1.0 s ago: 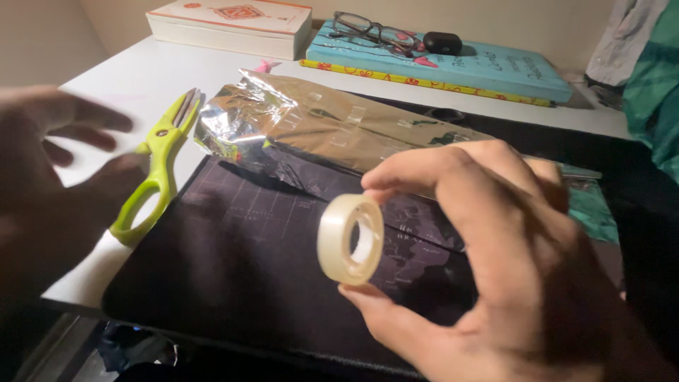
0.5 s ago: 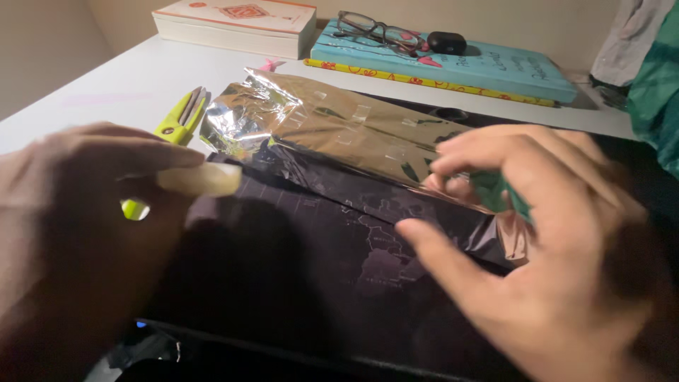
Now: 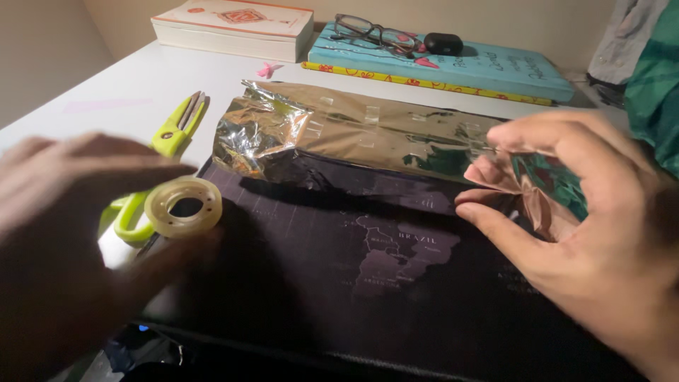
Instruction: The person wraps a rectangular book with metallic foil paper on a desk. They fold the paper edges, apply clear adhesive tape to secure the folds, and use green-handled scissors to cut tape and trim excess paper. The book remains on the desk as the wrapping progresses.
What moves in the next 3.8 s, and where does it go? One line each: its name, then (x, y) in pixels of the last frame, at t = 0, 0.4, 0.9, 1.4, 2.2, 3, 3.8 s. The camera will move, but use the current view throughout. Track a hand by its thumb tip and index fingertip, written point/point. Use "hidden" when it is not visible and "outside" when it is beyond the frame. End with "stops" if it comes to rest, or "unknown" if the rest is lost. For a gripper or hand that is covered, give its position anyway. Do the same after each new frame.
foil-wrapped book: (387, 149) (398, 147) (408, 143) (411, 139) (403, 148) (439, 173) (414, 172)
left hand: (204, 237)/(187, 173) (335, 183)/(302, 140) (331, 180)/(303, 120) (335, 173)/(308, 114) (359, 72)/(374, 49) (368, 165)/(354, 163) (314, 167)/(316, 126)
right hand: (468, 203)/(495, 138) (471, 205)/(495, 131) (497, 212)/(512, 143) (489, 205)/(524, 149) (465, 149)/(451, 144) (536, 133)/(498, 121) (477, 181)/(473, 155)

